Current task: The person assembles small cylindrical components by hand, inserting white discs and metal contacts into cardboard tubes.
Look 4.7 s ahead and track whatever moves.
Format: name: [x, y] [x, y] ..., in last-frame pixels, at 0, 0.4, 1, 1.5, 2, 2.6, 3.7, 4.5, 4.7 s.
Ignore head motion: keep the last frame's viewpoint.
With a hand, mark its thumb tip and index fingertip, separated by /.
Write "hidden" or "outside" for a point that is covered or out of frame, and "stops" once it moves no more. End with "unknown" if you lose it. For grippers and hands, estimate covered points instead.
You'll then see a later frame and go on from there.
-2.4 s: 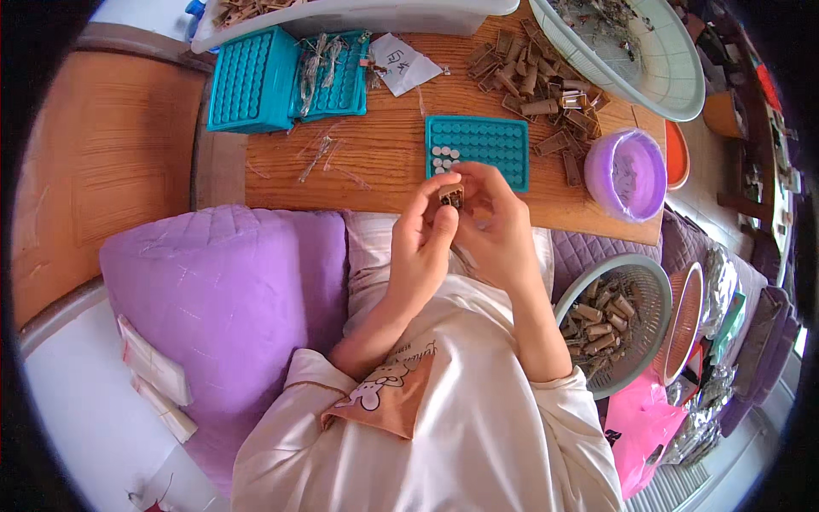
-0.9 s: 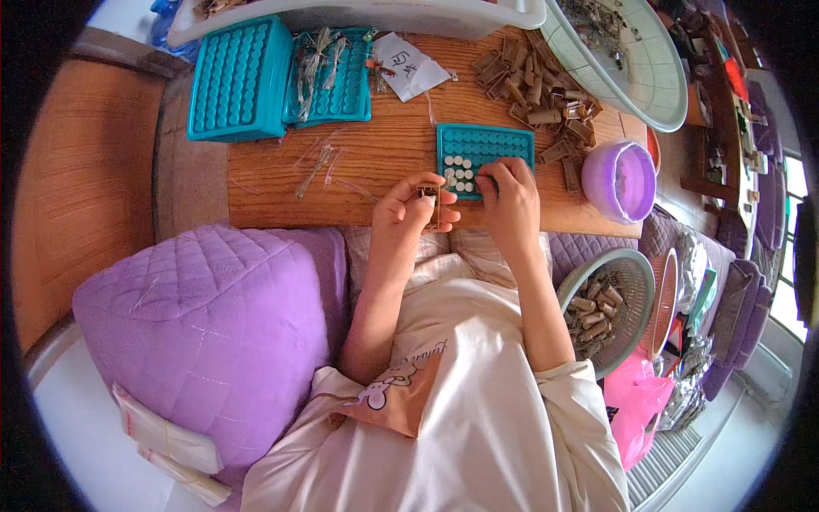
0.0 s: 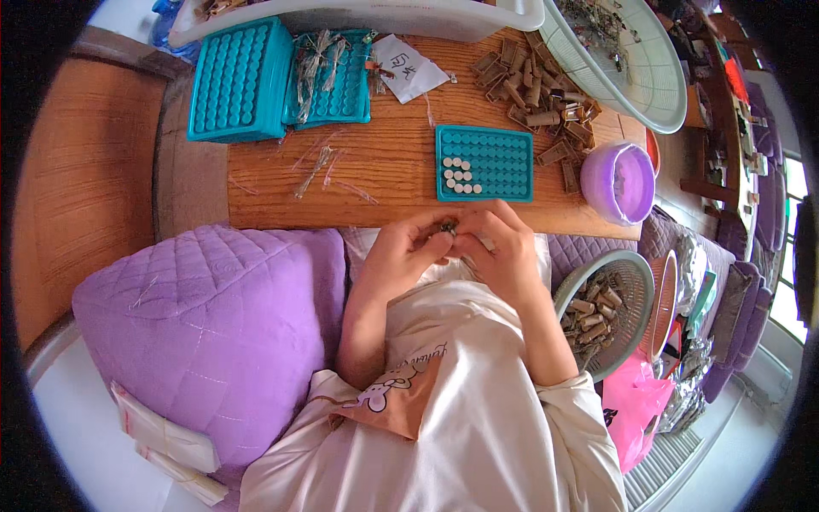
brown half-tube casing: [447, 232] [437, 236] [450, 238] [475, 252] [457, 245] [453, 226] [440, 227] [464, 248] [461, 238]
brown half-tube cover: [569, 175] [569, 175] [569, 175] [569, 175] [568, 175] [567, 174] [459, 229] [475, 252] [472, 242]
small white disc: [477, 188] [480, 189] [462, 236] hidden hidden hidden hidden hidden hidden
left hand: [451, 237]/[462, 220] [435, 233]/[454, 229] [450, 234]/[462, 220] [478, 263]/[483, 243] [461, 248]/[477, 235] [453, 226]/[462, 200] [441, 247]/[439, 200] [465, 273]/[484, 234] [453, 260]/[487, 223]
right hand: [463, 241]/[468, 227] [487, 193]/[493, 176] [470, 241]/[478, 229] [495, 257]/[497, 237] [541, 182]/[556, 169] [563, 195]/[571, 171] [463, 252]/[476, 229] [448, 273]/[461, 242] [454, 262]/[472, 223]

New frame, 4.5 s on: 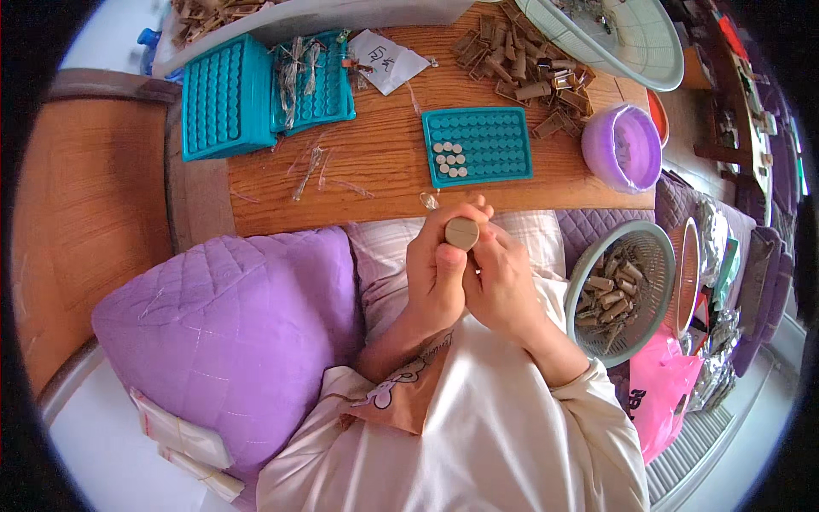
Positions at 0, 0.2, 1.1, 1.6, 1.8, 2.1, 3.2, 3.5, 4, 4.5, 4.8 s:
brown half-tube casing: [456, 232] [452, 221] [513, 203] [507, 193] [504, 192] [499, 198] [537, 241] [533, 244] [534, 249] [535, 251] [540, 262]
brown half-tube cover: [467, 234] [469, 223] [555, 200] [542, 189] [536, 189] [525, 198] [560, 248] [554, 251] [554, 258] [551, 259] [559, 269]
small clear plastic tab: hidden hidden hidden hidden hidden hidden [553, 222] [554, 228] [556, 234] [556, 238] [556, 248]
left hand: [452, 257]/[475, 215] [441, 244]/[478, 203] [491, 197]/[510, 172] [480, 179]/[514, 159] [479, 182]/[511, 164] [473, 185]/[509, 170] [527, 228]/[543, 216] [521, 225]/[541, 220] [517, 227]/[543, 220] [527, 231]/[541, 219] [536, 255]/[550, 230]
right hand: [446, 259]/[455, 226] [451, 247]/[464, 205] [627, 148]/[621, 139] [616, 143]/[611, 136] [617, 142]/[610, 133] [615, 135]/[608, 129] [564, 217]/[563, 209] [565, 228]/[570, 222] [565, 235]/[572, 234] [562, 235]/[569, 231] [562, 251]/[572, 251]

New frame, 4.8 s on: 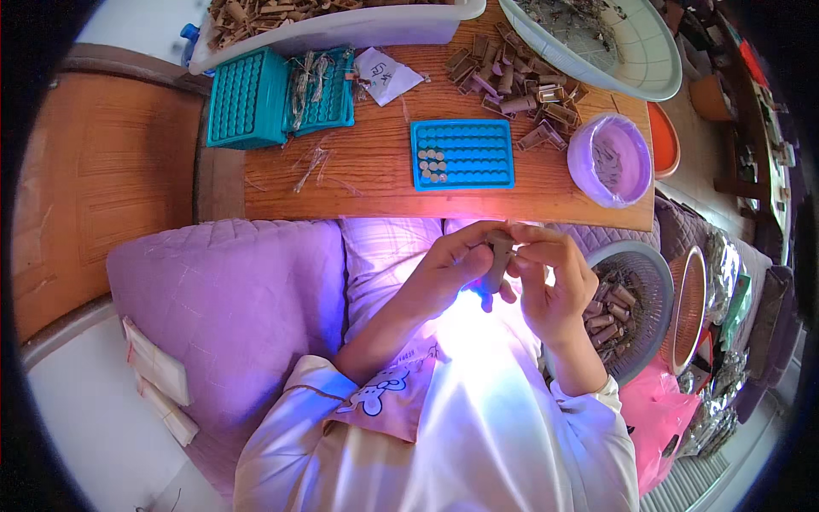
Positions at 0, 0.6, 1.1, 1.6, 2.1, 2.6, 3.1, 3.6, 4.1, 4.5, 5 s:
brown half-tube casing: [496, 259] [489, 258] [495, 251] [518, 259] [557, 251] hidden hidden hidden hidden hidden hidden
brown half-tube cover: [500, 259] [493, 259] [500, 251] [524, 259] [562, 251] hidden hidden hidden hidden hidden hidden
brown half-tube casing: hidden hidden hidden hidden hidden hidden hidden hidden outside [463, 155] [428, 191]
metal contact insert with chain: hidden hidden hidden hidden hidden hidden hidden hidden outside [508, 139] [472, 179]
left hand: [484, 247]/[515, 231] [475, 247]/[504, 221] [494, 262]/[504, 223] [505, 284]/[515, 290] [460, 232]/[463, 226] [318, 126]/[307, 115] outside outside outside [504, 157]/[490, 130] [470, 194]/[461, 170]
right hand: [523, 251]/[529, 250] [512, 249]/[517, 248] [514, 247]/[517, 243] [559, 231]/[503, 230] [600, 239]/[561, 227] [639, 316]/[639, 308] [534, 199]/[536, 179] [606, 70]/[600, 57] [574, 2]/outside [528, 148]/[522, 115] [491, 193]/[486, 167]

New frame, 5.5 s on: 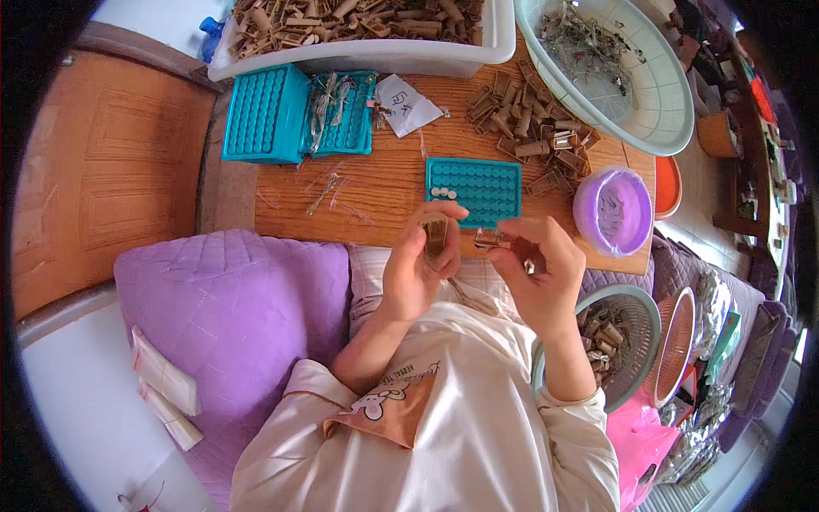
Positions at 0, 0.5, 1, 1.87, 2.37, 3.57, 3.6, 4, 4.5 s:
brown half-tube casing: [435, 236] [469, 243] [465, 235] [395, 218] [410, 220] [422, 237] [425, 239] [417, 240] [429, 246]
metal contact insert with chain: [489, 239] [476, 247] [466, 236] [396, 219] [411, 219] [422, 237] [425, 239] [417, 238] [429, 245]
small white disc: [452, 195] [452, 195] [452, 195] [452, 195] [428, 217] hidden hidden hidden hidden
small white disc: [453, 216] [453, 216] [453, 216] [453, 216] [453, 216] [453, 216] [453, 216] [453, 216] [465, 233]
left hand: [429, 233]/[460, 213] [476, 264]/[472, 220] [453, 233]/[467, 205] [379, 214]/[386, 190] [408, 222]/[408, 196] [424, 244]/[432, 222] [425, 246]/[434, 223] [420, 241]/[431, 228] [431, 251]/[440, 234]
right hand: [495, 250]/[506, 229] [487, 260]/[493, 254] [487, 259]/[487, 233] [466, 196]/[464, 178] [442, 217]/[442, 201] [454, 234]/[457, 224] [447, 241]/[449, 233] [458, 229]/[461, 208] [467, 239]/[470, 230]

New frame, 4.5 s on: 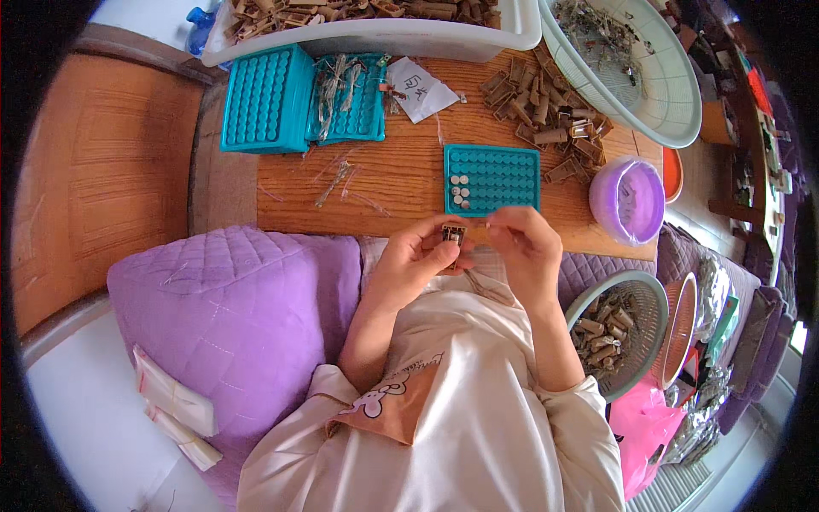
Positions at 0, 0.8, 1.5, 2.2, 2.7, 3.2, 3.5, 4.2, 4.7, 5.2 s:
brown half-tube casing: [452, 238] [482, 262] [509, 299] [497, 247] [499, 238] [505, 245] [505, 262] [505, 261] [478, 248] [495, 238]
brown half-tube cover: hidden hidden [596, 180] [586, 185] [548, 240] [528, 254] [532, 284] [545, 270] [513, 256] [522, 245]
metal contact insert with chain: [452, 237] [482, 262] [509, 300] [498, 247] [503, 240] hidden hidden hidden hidden hidden
small white disc: [489, 224] [494, 265] hidden hidden hidden hidden hidden hidden hidden hidden
left hand: [456, 244]/[462, 225] [487, 276]/[493, 247] [509, 311]/[521, 297] [489, 240]/[501, 216] [497, 247]/[496, 211] [513, 265]/[507, 219] [530, 287]/[518, 236] [484, 262]/[514, 235] [460, 234]/[494, 220] [475, 230]/[492, 208]
right hand: [490, 230]/[495, 220] [503, 271]/[511, 264] [524, 275]/[517, 222] [554, 200]/[563, 198] [539, 251]/[547, 231] [514, 262]/[515, 242] [499, 274]/[510, 252] [527, 283]/[532, 256] [614, 189]/[610, 182] [639, 196]/[637, 185]

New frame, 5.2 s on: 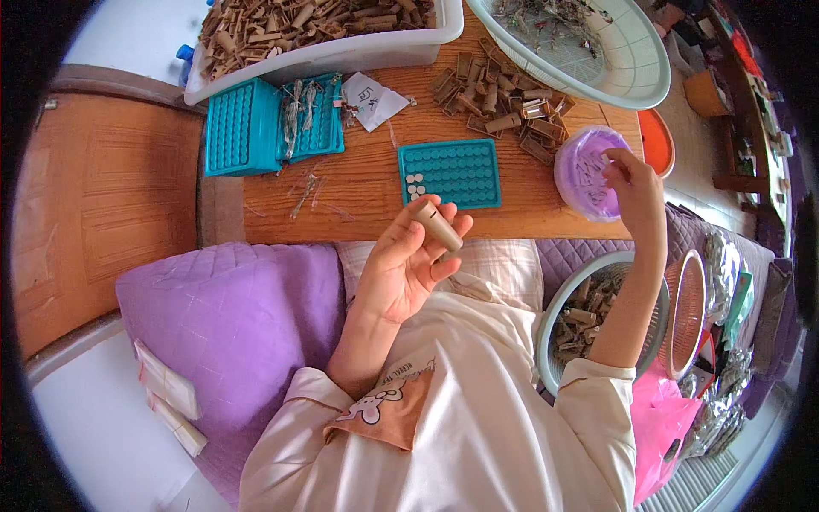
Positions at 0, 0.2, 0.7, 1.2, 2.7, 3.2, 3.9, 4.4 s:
brown half-tube casing: [438, 228] [437, 232] [451, 247] [466, 255] [473, 242] [470, 250] [543, 256] hidden
brown half-tube cover: [442, 227] [440, 232] [454, 251] [468, 259] [476, 243] [474, 249] [548, 257] hidden
small clear plastic tab: [605, 159] [619, 158] [484, 218] [478, 236] [483, 234] [485, 239] hidden hidden
left hand: [414, 222]/[433, 200] [410, 222]/[439, 203] [423, 225]/[462, 222] [451, 240]/[478, 227] [477, 257]/[470, 228] [481, 265]/[468, 230] [544, 261]/[519, 232] [320, 28]/[341, 18]
right hand: [609, 169]/[607, 159] [622, 164]/[622, 155] [510, 217]/[500, 206] [497, 232]/[499, 225] [492, 245]/[495, 221] [487, 264]/[492, 230] [551, 277]/[554, 246] [636, 263]/[636, 245]

